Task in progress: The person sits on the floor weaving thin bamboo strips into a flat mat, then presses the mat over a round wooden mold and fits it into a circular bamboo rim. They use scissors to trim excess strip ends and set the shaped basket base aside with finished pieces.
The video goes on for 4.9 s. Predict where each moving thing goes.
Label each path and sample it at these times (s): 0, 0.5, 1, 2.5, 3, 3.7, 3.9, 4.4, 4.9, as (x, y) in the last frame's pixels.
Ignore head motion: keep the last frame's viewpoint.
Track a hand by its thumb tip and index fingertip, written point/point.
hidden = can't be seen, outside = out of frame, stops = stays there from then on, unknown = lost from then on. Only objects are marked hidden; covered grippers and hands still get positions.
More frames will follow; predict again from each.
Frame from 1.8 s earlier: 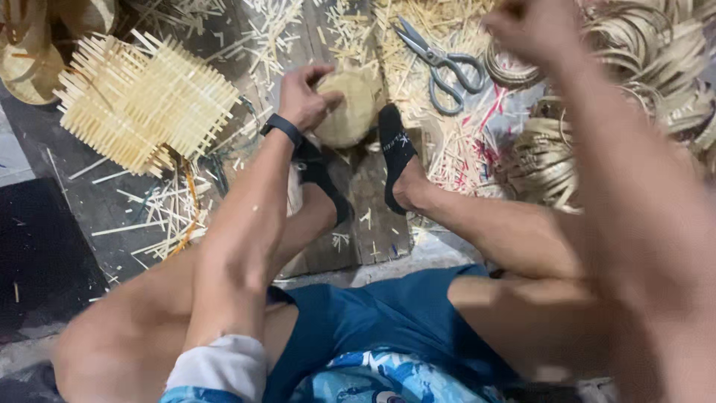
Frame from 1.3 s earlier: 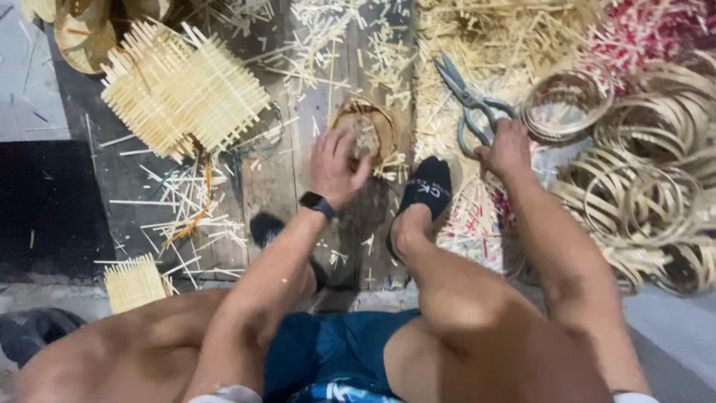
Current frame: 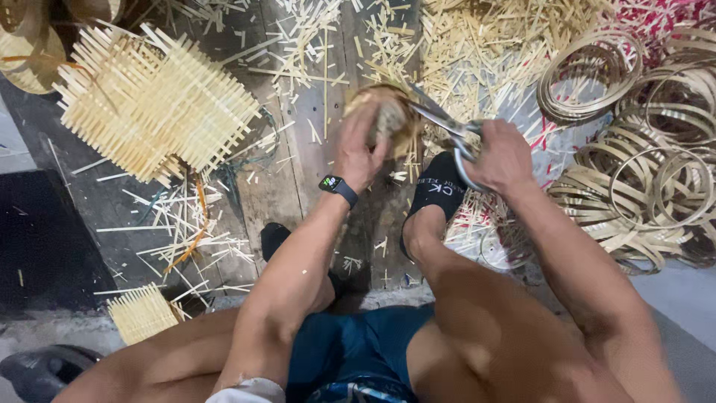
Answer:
large metal scissors: (456, 131) (436, 114) (440, 116) (430, 110) (434, 108) (486, 90) (484, 80) stops
round wooden mold with block handle: (387, 119) (390, 128) (381, 132) (369, 127) (361, 123) (366, 131) (378, 136) (375, 131) (372, 132)
round woven bamboo basket base: (384, 116) (384, 124) (377, 127) (366, 125) (362, 122) (368, 129) (377, 131) (377, 132) (372, 133)
left hand: (386, 134)/(378, 93) (381, 150)/(391, 107) (390, 150)/(380, 105) (385, 160)/(374, 106) (371, 151)/(373, 113) (358, 85)/(354, 89) (374, 91)/(374, 85) (352, 91)/(360, 95) (353, 144)/(357, 143)
right hand: (457, 149)/(480, 130) (457, 128)/(476, 111) (461, 131)/(477, 117) (457, 122)/(468, 110) (448, 122)/(471, 108) (476, 118)/(504, 98) (443, 130)/(454, 110) (406, 137)/(404, 138) (398, 140)/(400, 144)

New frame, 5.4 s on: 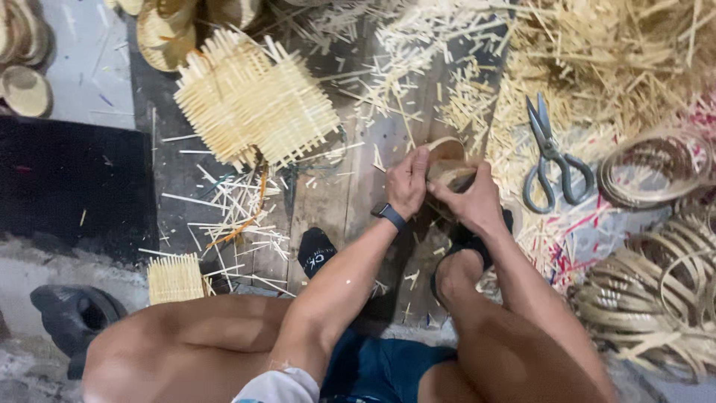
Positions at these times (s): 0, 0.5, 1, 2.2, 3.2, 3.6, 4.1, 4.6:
round wooden mold with block handle: (450, 170) (483, 181) (484, 199) (431, 154) hidden hidden hidden hidden
round woven bamboo basket base: (442, 153) (215, 60) hidden hidden hidden hidden hidden hidden
woven bamboo mat: (288, 109) (288, 109) (288, 109) (324, 95) (436, 160) (429, 183) stops
stack of bamboo rim rings: (653, 169) (653, 169) (653, 169) (653, 169) (653, 169) (653, 169) (656, 188) (627, 209)
left hand: (428, 148)/(429, 144) (182, 74)/(198, 61) outside (341, 143)/(344, 122) (404, 152)/(392, 144) (388, 176)/(375, 166) (355, 168)/(331, 150) (320, 156)/(295, 140)
right hand: (434, 188)/(464, 167) (512, 189)/(482, 176) (507, 205)/(494, 205) (481, 172)/(468, 179) (466, 174)/(475, 172) (461, 189)/(472, 185) (606, 205)/(611, 200) (603, 227)/(612, 222)

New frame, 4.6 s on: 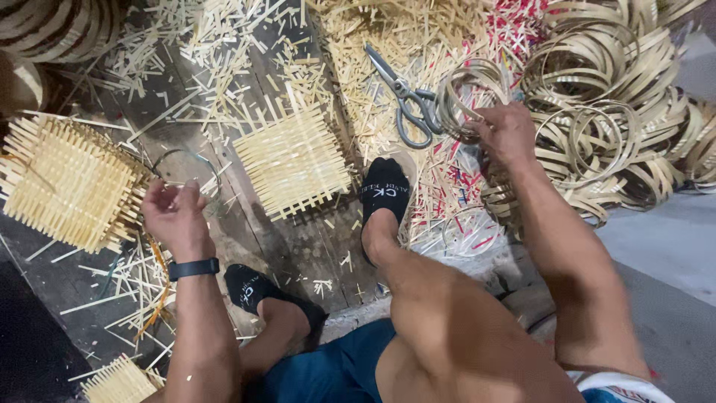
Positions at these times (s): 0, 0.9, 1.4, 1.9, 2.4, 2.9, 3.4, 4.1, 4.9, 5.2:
woven bamboo mat: (293, 160) (293, 160) (293, 160) (293, 160) (293, 160) (291, 149) (291, 145) (288, 146) (296, 153) (299, 151)
thin bamboo rim ring: hidden (362, 213) (344, 226) (290, 176) (293, 149) (296, 146) (298, 144) (297, 148) (302, 152) (305, 151)
left hand: (190, 183)/(156, 179) (281, 181)/(286, 136) (206, 123)/(269, 181) (223, 121)/(228, 147) (240, 129)/(243, 132) (263, 152)/(256, 144) (261, 147)/(254, 138) (265, 148)/(259, 141) (291, 100)/(286, 116) (292, 103)/(286, 119)
right hand: (470, 122)/(475, 115) (339, 179)/(341, 153) (266, 181)/(278, 171) (308, 104)/(328, 137) (325, 123)/(328, 116) (321, 124)/(323, 114) (324, 124)/(328, 114) (316, 124)/(319, 115) (317, 134)/(325, 140) (311, 116)/(322, 125)

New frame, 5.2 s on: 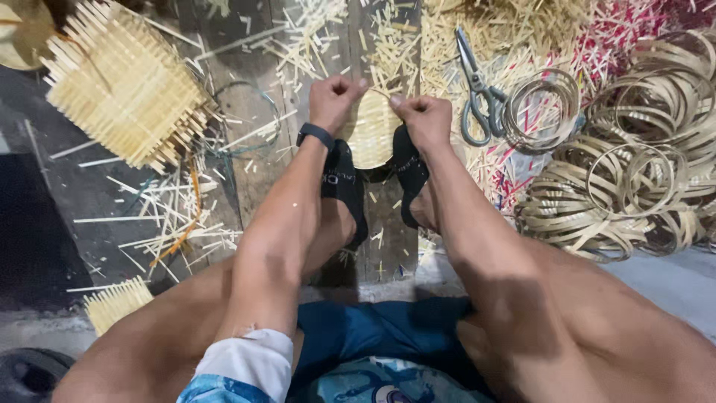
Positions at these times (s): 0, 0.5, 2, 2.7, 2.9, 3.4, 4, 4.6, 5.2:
large metal scissors: (478, 86) (478, 86) (441, 111) (436, 110) (424, 106) (432, 107) (426, 110) (428, 111) (418, 109)
round wooden mold with block handle: hidden (370, 109) (381, 117) (376, 121) stops
woven bamboo mat: (370, 125) (411, 161) (403, 101) (401, 105) (402, 107) (399, 109) (402, 110) (397, 111) (396, 115)
stack of bamboo rim rings: (540, 110) (544, 111) (559, 97) stops
left hand: (373, 75)/(360, 89) (375, 150)/(380, 135) (393, 140)/(373, 97) (389, 144)/(371, 110) (394, 138)/(378, 108) (387, 147)/(389, 116) (384, 145)/(367, 105) (388, 149)/(371, 109) (379, 155)/(395, 125)
right hand: (389, 94)/(395, 106) (517, 135)/(522, 129) (452, 127)/(470, 110) (447, 125)/(465, 110) (441, 123)/(459, 103) (448, 116)/(465, 105) (440, 124)/(460, 103) (450, 119)/(458, 108) (438, 122)/(454, 103)

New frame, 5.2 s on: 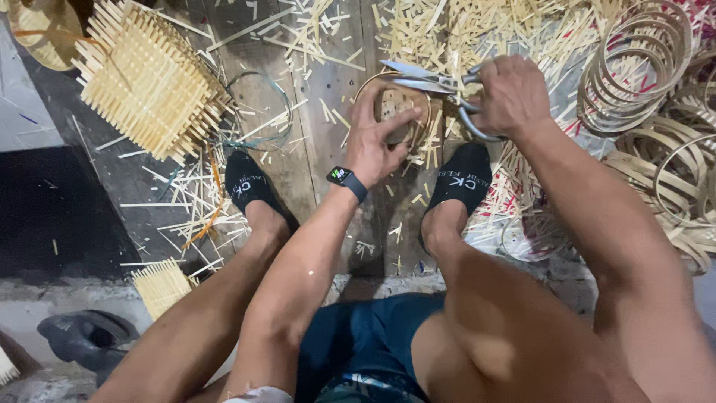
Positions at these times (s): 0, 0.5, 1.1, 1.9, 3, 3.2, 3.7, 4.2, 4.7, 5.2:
large metal scissors: (450, 87) (531, 49) (531, 49) (531, 49) (526, 56) (525, 86) (465, 105) (516, 64) (514, 52) (514, 52)
round wooden mold with block handle: (395, 110) (393, 117) (407, 121) (407, 120) (406, 122) (402, 122) (402, 121) (396, 122) (406, 134) (396, 123)
woven bamboo mat: (392, 111) (394, 115) (407, 120) (407, 121) (402, 121) (398, 118) (398, 118) (397, 120) (409, 134) (396, 124)
thin bamboo rim ring: (392, 111) (394, 115) (407, 120) (407, 121) (402, 121) (398, 118) (398, 118) (397, 120) (409, 134) (396, 124)
left hand: (401, 143)/(418, 109) (376, 76)/(368, 79) (352, 71)/(348, 69) (383, 103)/(373, 97) (392, 145)/(411, 104) (380, 137)/(416, 102) (381, 142)/(415, 105) (366, 98)/(360, 93) (382, 90)/(385, 88) (375, 128)/(378, 120)
right hand: (475, 102)/(497, 78) (505, 86)/(538, 58) (443, 108)/(447, 111) (435, 88)/(447, 103) (521, 106)/(554, 79) (527, 132)/(541, 111) (478, 125)/(505, 109) (499, 106)/(522, 81) (438, 110)/(435, 112) (425, 134)/(429, 137)

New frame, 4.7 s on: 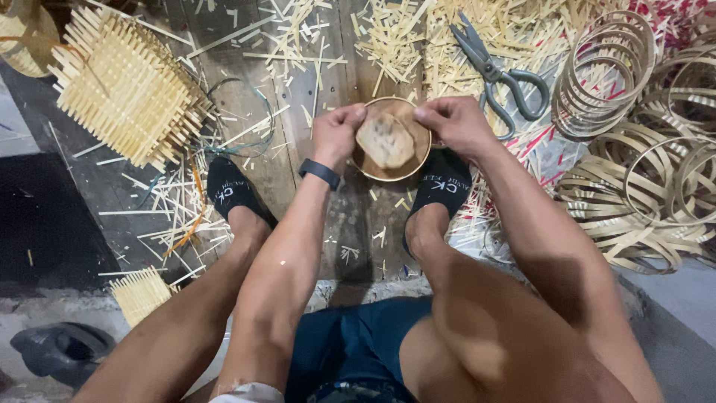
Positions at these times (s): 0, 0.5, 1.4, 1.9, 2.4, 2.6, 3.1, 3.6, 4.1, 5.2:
round wooden mold with block handle: (388, 139) (378, 129) (419, 134) (414, 139) (416, 133) (411, 132) (377, 107) (371, 97) (371, 97) hidden
woven bamboo mat: (390, 139) (378, 130) (266, 87) (245, 60) hidden hidden hidden hidden hidden hidden
thin bamboo rim ring: (390, 139) (378, 130) (266, 87) (245, 60) hidden hidden hidden hidden hidden hidden
woven bamboo mat: (129, 88) (129, 88) (129, 88) (129, 88) (129, 88) (129, 88) (129, 88) (116, 65) (147, 50) (359, 117)
woven bamboo mat: hidden hidden hidden hidden hidden hidden hidden hidden (215, 82) (212, 103)
left hand: (363, 97)/(367, 94) (358, 133)/(361, 126) (210, 68)/(230, 73) (178, 43)/(204, 51) unknown
right hand: (419, 116)/(416, 118) (407, 140)/(411, 143) (447, 128)/(421, 127) (434, 134)/(419, 141) (435, 123)/(417, 131) (426, 127)/(413, 126) (399, 103)/(401, 92) (415, 106)/(406, 120) (424, 101)/(411, 112) (409, 114)/(420, 101)

